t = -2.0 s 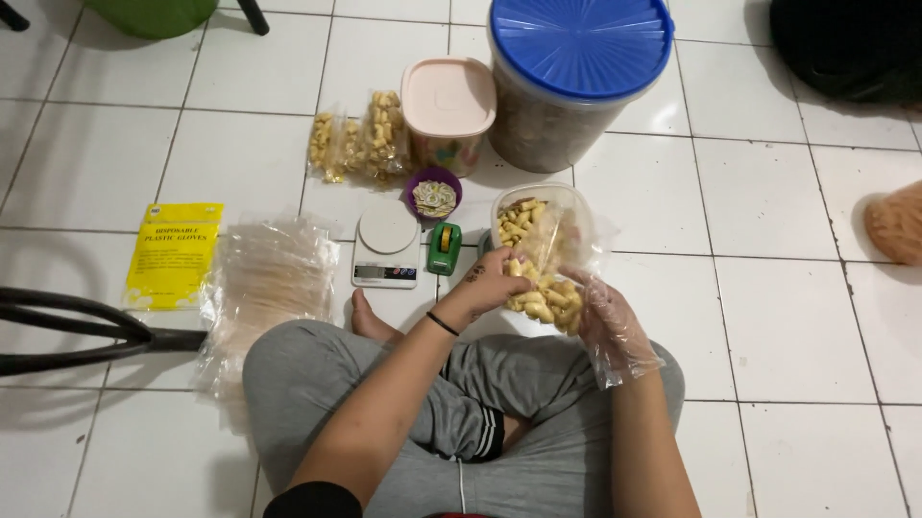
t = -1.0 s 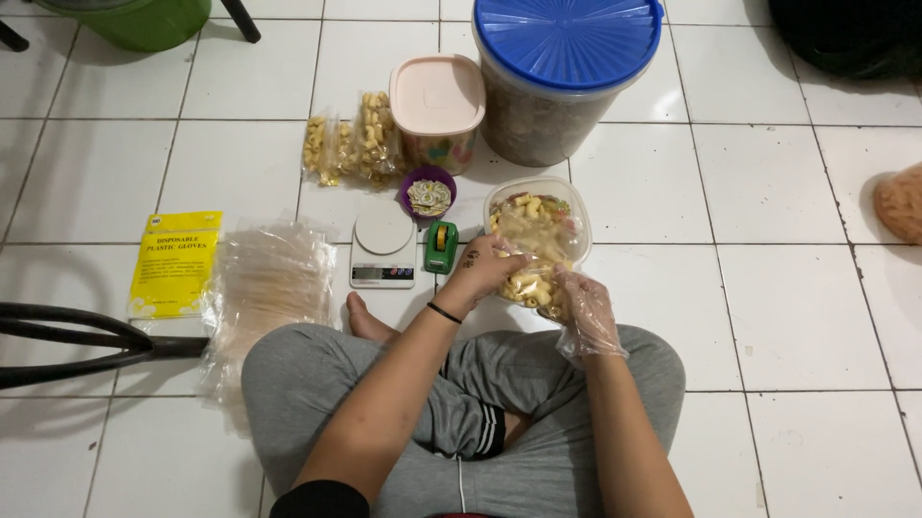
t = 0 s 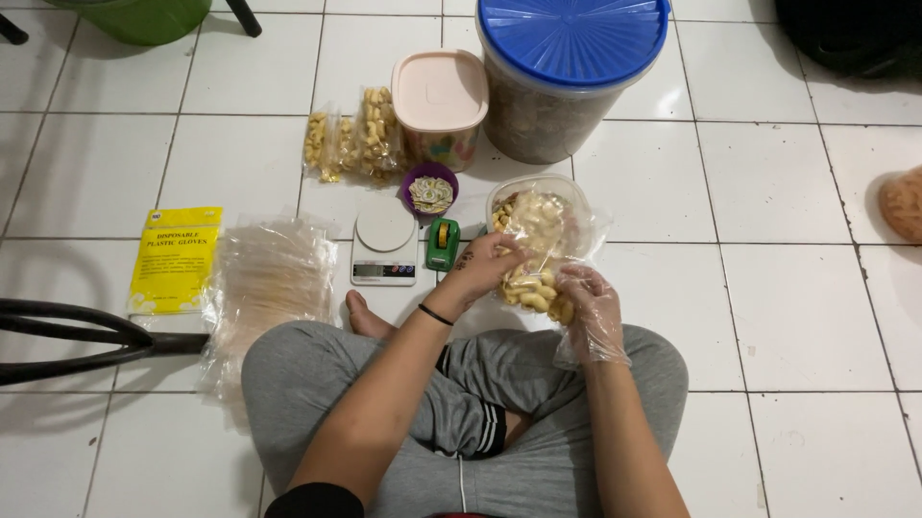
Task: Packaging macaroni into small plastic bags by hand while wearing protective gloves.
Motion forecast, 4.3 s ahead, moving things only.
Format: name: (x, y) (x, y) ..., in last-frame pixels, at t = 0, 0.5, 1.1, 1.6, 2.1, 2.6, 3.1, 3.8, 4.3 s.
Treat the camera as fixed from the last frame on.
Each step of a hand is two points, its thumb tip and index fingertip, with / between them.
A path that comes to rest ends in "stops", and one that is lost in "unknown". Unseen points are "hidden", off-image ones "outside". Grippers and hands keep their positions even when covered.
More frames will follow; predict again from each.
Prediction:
small clear plastic bag of macaroni: (539, 268) (493, 270) (399, 224) (377, 220) (382, 218) (380, 216) (376, 216) (436, 248) (527, 252)
left hand: (524, 255)/(518, 247) (465, 262)/(470, 253) (338, 229)/(338, 225) (344, 223)/(341, 222) (359, 225)/(354, 225) (362, 228)/(357, 226) (363, 228)/(358, 227) (431, 261)/(420, 232) (516, 253)/(510, 250)
right hand: (559, 278)/(566, 270) (525, 274)/(528, 266) (424, 212)/(422, 215) (419, 226)/(436, 207) (434, 266)/(447, 242) (423, 262)/(451, 241) (400, 215)/(436, 185) (472, 239)/(473, 238) (542, 271)/(552, 244)

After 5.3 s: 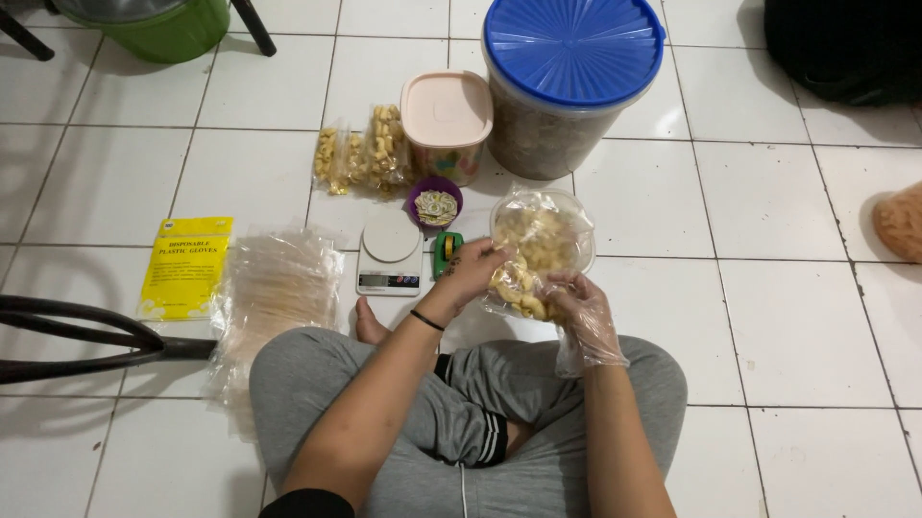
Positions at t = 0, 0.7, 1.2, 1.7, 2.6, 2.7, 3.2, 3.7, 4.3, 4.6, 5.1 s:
small clear plastic bag of macaroni: (529, 270) (446, 271) (397, 236) (391, 237) (394, 238) (394, 238) (394, 238) (384, 234) (410, 258) (459, 285) (525, 275)
left hand: (505, 251)/(506, 259) (431, 259)/(440, 259) (345, 229)/(349, 231) (350, 236)/(351, 237) (377, 265)/(376, 268) (378, 265)/(376, 267) (385, 269)/(381, 273) (383, 269)/(381, 268) (398, 247)/(373, 231) (448, 288)/(452, 281) (513, 264)/(514, 269)
right hand: (546, 293)/(552, 275) (470, 272)/(468, 262) (417, 232)/(424, 227) (429, 272)/(437, 257) (459, 322)/(457, 316) (459, 321)/(457, 315) (403, 280)/(420, 254) (389, 231)/(409, 204) (437, 257)/(432, 244) (532, 271)/(519, 264) (550, 290)/(557, 269)

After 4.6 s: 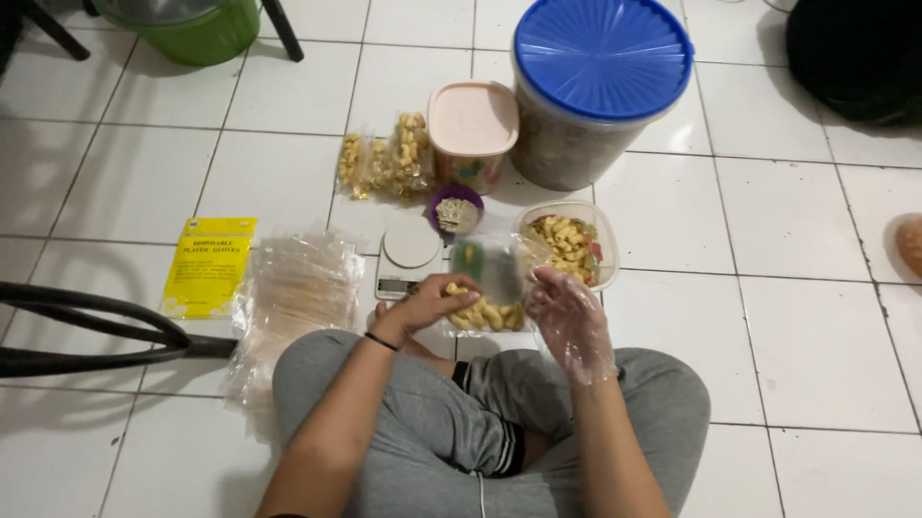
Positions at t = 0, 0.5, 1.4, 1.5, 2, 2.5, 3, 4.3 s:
small clear plastic bag of macaroni: (487, 292) (553, 284) (558, 273) (557, 275) (559, 275) (563, 277) (556, 289) (558, 292)
left hand: (475, 294)/(479, 288) (541, 273)/(541, 277) (551, 281)/(541, 267) (552, 281)/(543, 270) (548, 269)/(537, 267) (544, 253)/(536, 266) (548, 282)/(539, 278) (551, 277)/(554, 267)
right hand: (564, 280)/(550, 273) (581, 299)/(586, 278) (569, 292)/(574, 274) (569, 291)/(574, 275) (571, 290)/(574, 280) (585, 281)/(583, 281) (565, 296)/(569, 296) (585, 279)/(579, 287)

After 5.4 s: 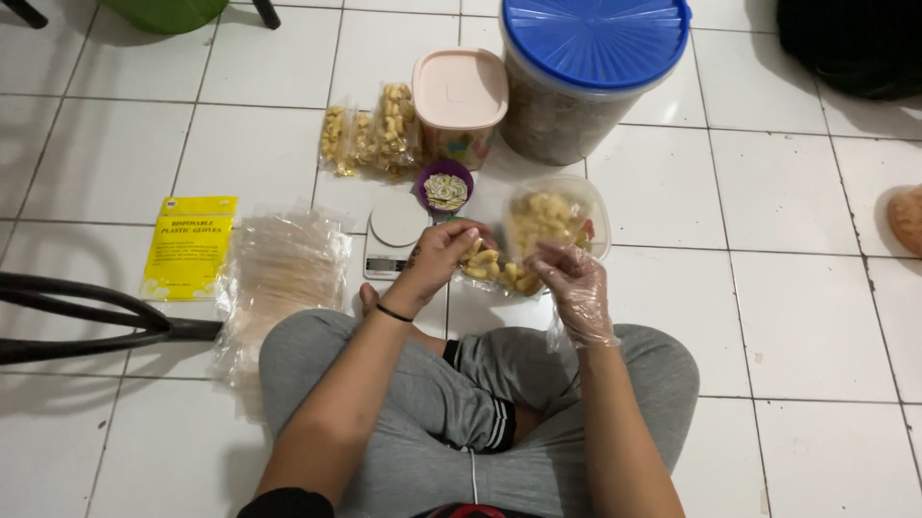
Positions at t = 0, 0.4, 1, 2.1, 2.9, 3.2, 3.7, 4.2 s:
small clear plastic bag of macaroni: (504, 256) (436, 242) (397, 211) (397, 210) (387, 223) (395, 229) (401, 231) (413, 247)
left hand: (478, 233)/(490, 226) (405, 225)/(413, 217) (364, 220)/(358, 219) (374, 223)/(371, 222) (369, 224)/(368, 235) (374, 206)/(389, 228) (385, 221)/(391, 227) (397, 218)/(398, 226)
right hand: (534, 266)/(544, 245) (464, 227)/(465, 217) (416, 203)/(426, 190) (429, 209)/(454, 181) (397, 214)/(399, 218) (402, 246)/(402, 253) (512, 245)/(535, 228) (535, 217)/(538, 238)

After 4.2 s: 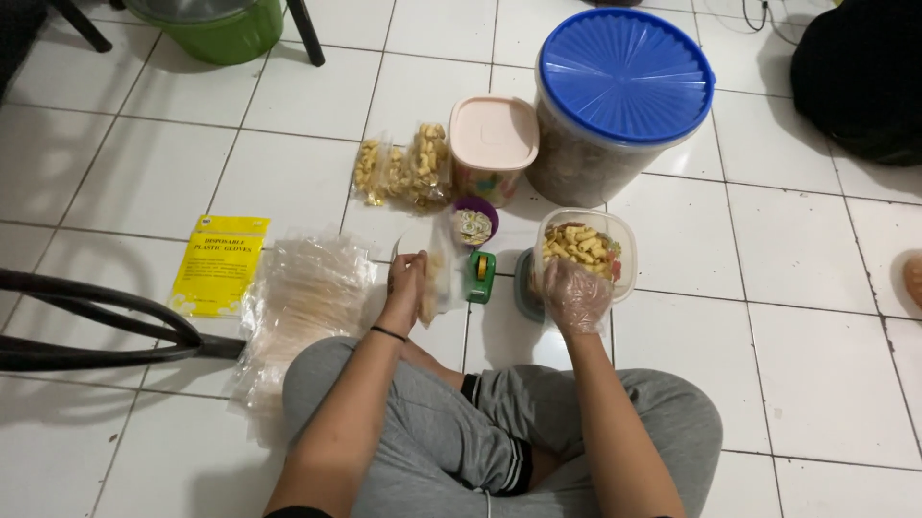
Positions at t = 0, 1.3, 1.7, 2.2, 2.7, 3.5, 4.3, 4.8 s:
small clear plastic bag of macaroni: (435, 279) (492, 339) (490, 328) (492, 328) (496, 329) (497, 320) (476, 322) (397, 267)
left hand: (422, 251)/(422, 258) (497, 301)/(477, 298) (480, 293)/(478, 293) (493, 305)/(480, 311) (503, 307)/(487, 314) (471, 301)/(457, 310) (467, 278)/(476, 292) (377, 239)/(387, 254)
right hand: (557, 257)/(559, 276) (496, 317)/(499, 320) (509, 302)/(501, 318) (495, 309)/(487, 315) (495, 310)/(486, 314) (522, 309)/(523, 303) (500, 318)/(507, 301) (478, 289)/(479, 277)

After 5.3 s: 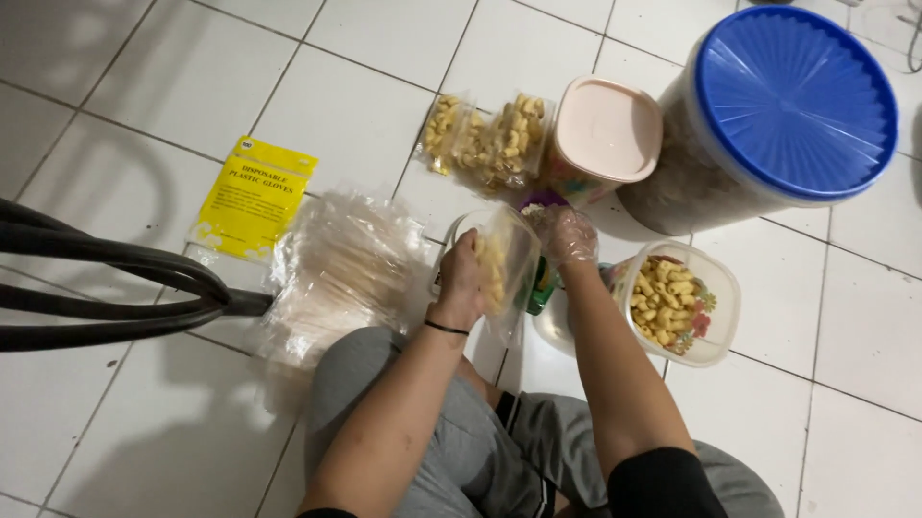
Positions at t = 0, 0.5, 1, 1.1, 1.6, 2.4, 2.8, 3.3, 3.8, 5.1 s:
small clear plastic bag of macaroni: (501, 270) (507, 276) (510, 279) (512, 280) (513, 282) (512, 283) (511, 284) (509, 283) (509, 284) (524, 324)
small white silica gel sachet: hidden hidden hidden hidden hidden hidden hidden hidden (554, 224) (544, 329)
left hand: (470, 229)/(486, 240) (481, 228)/(478, 238) (482, 236)/(491, 245) (483, 236)/(491, 245) (485, 235)/(493, 245) (481, 237)/(491, 247) (482, 238)/(491, 248) (481, 239)/(489, 249) (480, 239)/(491, 252) (508, 277)/(507, 295)
right hand: (538, 231)/(544, 217) (538, 234)/(544, 230) (555, 227)/(558, 216) (549, 230)/(549, 222) (548, 227)/(547, 230) (537, 223)/(544, 223) (540, 229)/(543, 228) (545, 232)/(543, 229) (570, 219)/(573, 226) (545, 338)/(564, 323)

